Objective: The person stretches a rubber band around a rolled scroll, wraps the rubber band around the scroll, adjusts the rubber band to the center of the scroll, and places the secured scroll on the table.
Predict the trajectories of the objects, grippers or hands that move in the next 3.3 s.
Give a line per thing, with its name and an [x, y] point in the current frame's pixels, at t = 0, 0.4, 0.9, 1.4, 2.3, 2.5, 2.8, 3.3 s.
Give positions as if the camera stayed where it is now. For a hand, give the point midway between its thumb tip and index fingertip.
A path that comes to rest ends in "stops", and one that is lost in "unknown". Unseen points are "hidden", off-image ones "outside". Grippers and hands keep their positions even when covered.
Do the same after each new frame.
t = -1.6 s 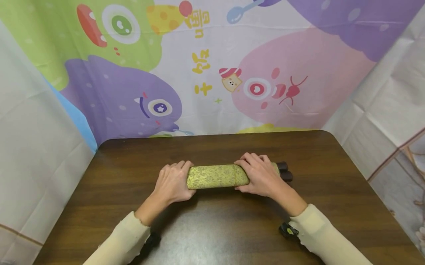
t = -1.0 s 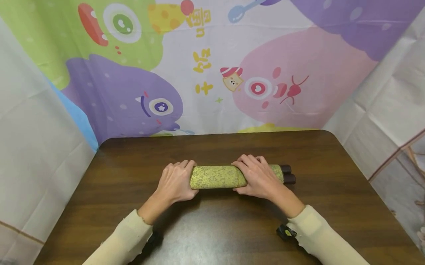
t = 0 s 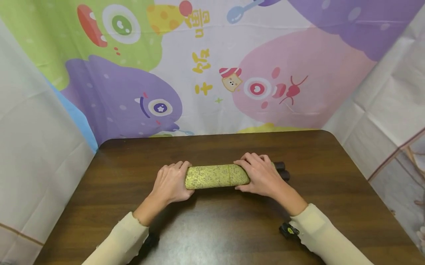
right hand: [231, 174] [227, 177] [226, 176] [236, 172] stops

